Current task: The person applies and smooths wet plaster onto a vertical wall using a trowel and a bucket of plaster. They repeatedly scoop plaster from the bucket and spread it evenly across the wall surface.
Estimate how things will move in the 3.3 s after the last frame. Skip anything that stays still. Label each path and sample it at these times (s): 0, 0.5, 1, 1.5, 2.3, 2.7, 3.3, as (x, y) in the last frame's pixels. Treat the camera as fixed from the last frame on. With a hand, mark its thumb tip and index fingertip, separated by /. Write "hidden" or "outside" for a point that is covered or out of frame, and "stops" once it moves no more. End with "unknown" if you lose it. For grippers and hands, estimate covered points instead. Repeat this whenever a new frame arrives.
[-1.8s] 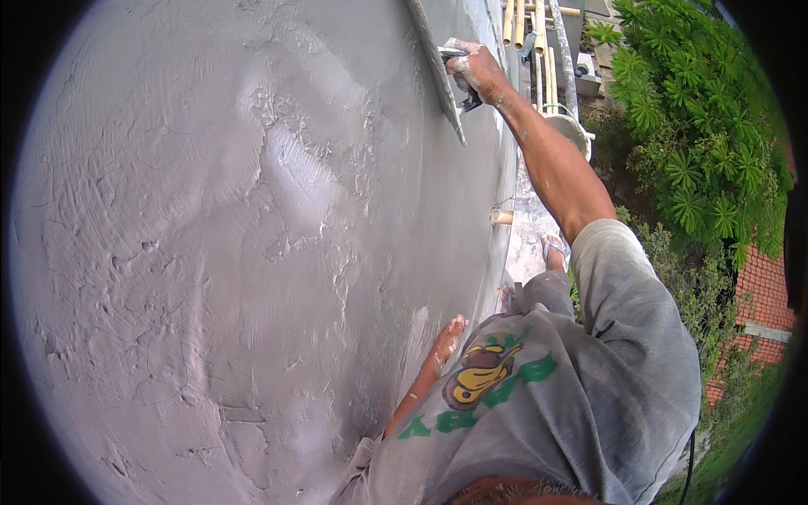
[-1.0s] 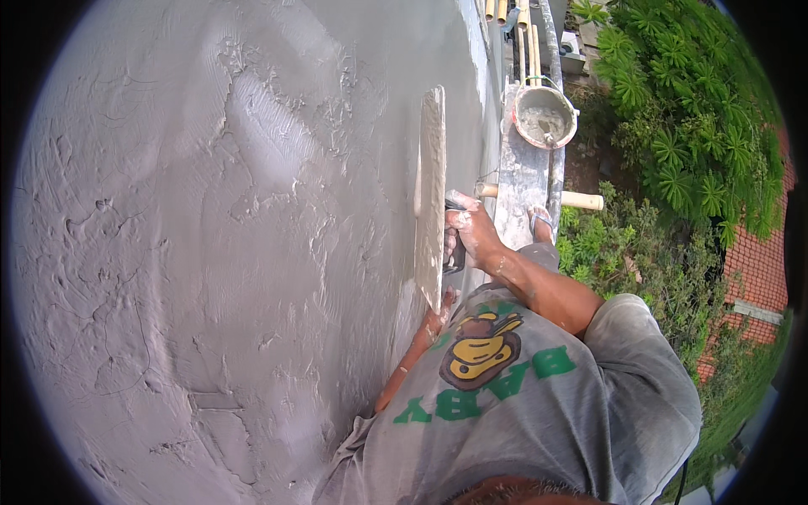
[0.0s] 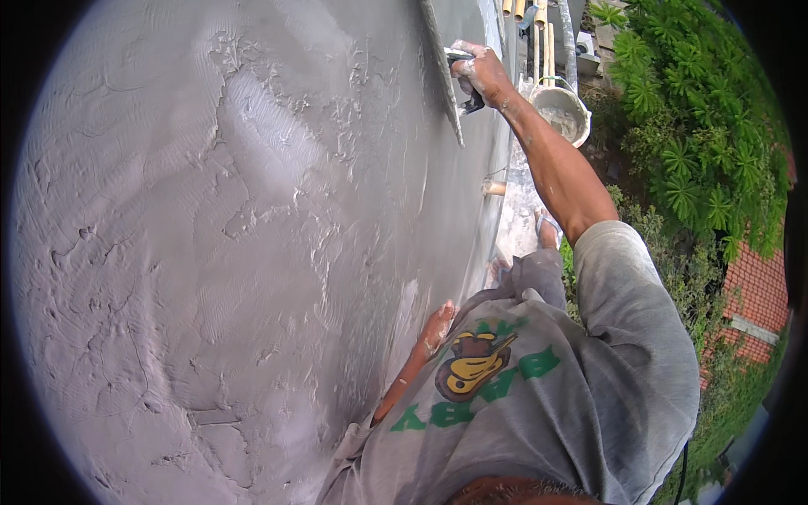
large rectangular plastering trowel: (444, 66) (409, 242) (431, 247) (383, 77) (413, 261) (433, 233) (374, 86)
left hand: (448, 300)/(456, 307) (455, 306)/(458, 309) (456, 312)/(461, 317) (451, 310)/(456, 314) (453, 318)/(457, 324) (449, 307)/(451, 313) (456, 305)/(457, 310)
right hand: (454, 68)/(450, 63) (433, 272)/(431, 263) (438, 262)/(439, 260) (417, 21)/(414, 27) (431, 295)/(419, 277) (435, 278)/(427, 263) (402, 24)/(408, 27)

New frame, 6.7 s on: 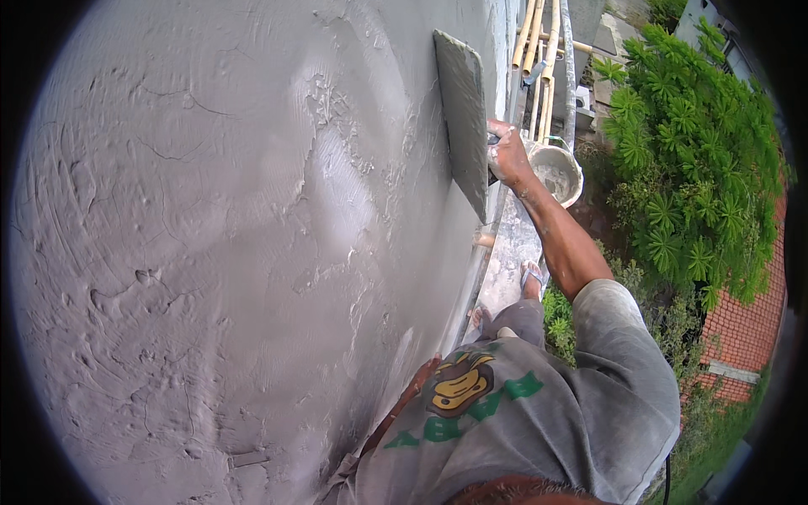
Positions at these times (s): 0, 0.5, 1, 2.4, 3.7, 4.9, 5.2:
large rectangular plastering trowel: (463, 124) (397, 306) (519, 227) (547, 242) (481, 186) (478, 156) (469, 153)
right hand: (479, 145)/(473, 139) (425, 330)/(419, 323) (528, 233)/(510, 221) (557, 247)/(542, 246) (482, 188)/(485, 195) (484, 167)/(486, 166) (474, 169)/(479, 166)

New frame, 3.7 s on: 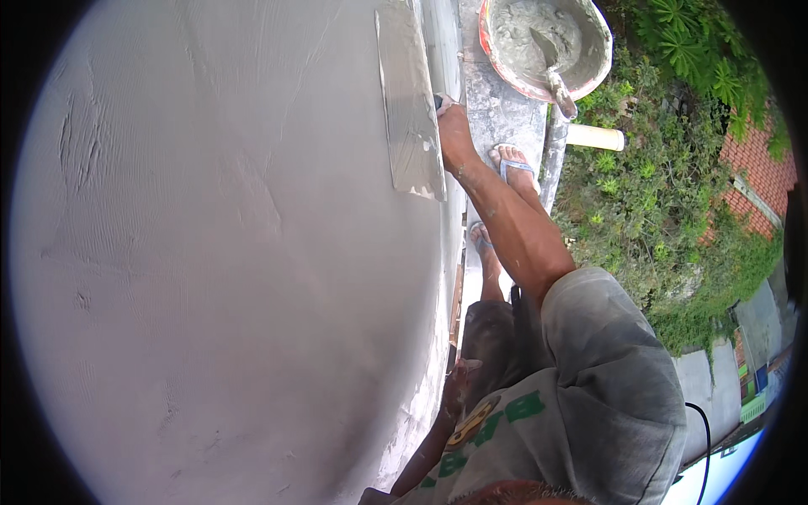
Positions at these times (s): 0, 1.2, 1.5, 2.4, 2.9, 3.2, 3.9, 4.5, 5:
large rectangular plastering trowel: (410, 101) (364, 114) (323, 247) (451, 436) (467, 391) (476, 308) (503, 239) (507, 209) (487, 177)
small scooping trowel: (553, 73) (553, 73) (553, 73) (553, 73) (553, 73) (553, 73) (552, 63) (578, 15) (561, 55)
left hand: (457, 365)/(473, 363) (451, 349)/(467, 344) (440, 355)/(456, 347) (437, 355)/(452, 327) (450, 406)/(471, 380) (472, 329)/(485, 324) (488, 246)/(502, 244) (485, 218)/(502, 214) (473, 189)/(478, 181)
right hand: (412, 110)/(423, 110) (389, 135)/(394, 125) (358, 268)/(365, 261) (469, 438)/(427, 423) (475, 405)/(449, 394) (510, 284)/(510, 275) (556, 93)/(568, 79) (597, 38)/(598, 26) (582, 89)/(583, 77)

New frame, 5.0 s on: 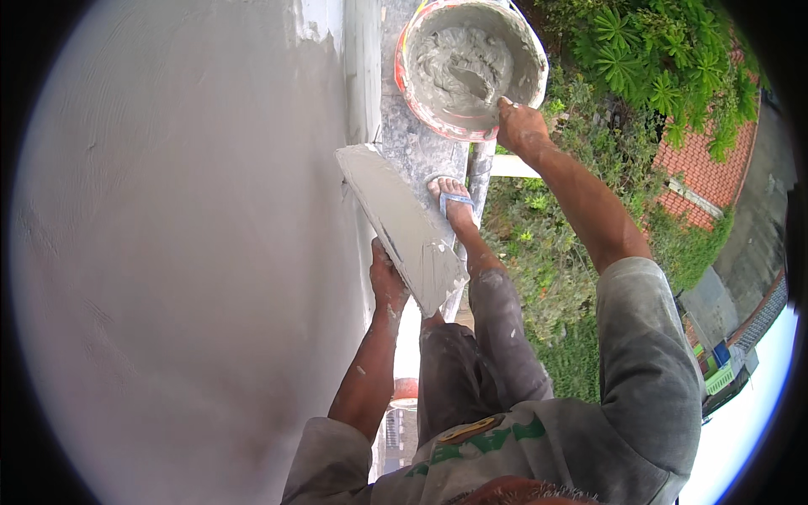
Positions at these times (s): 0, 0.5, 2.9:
large rectangular plastering trowel: (400, 227) (382, 182) hidden
small scooping trowel: (484, 91) (464, 114) (487, 111)
left hand: (385, 242)/(392, 231) (395, 215)/(369, 191) unknown
right hand: (506, 125)/(507, 111) (471, 150)/(478, 135) (481, 193)/(489, 178)

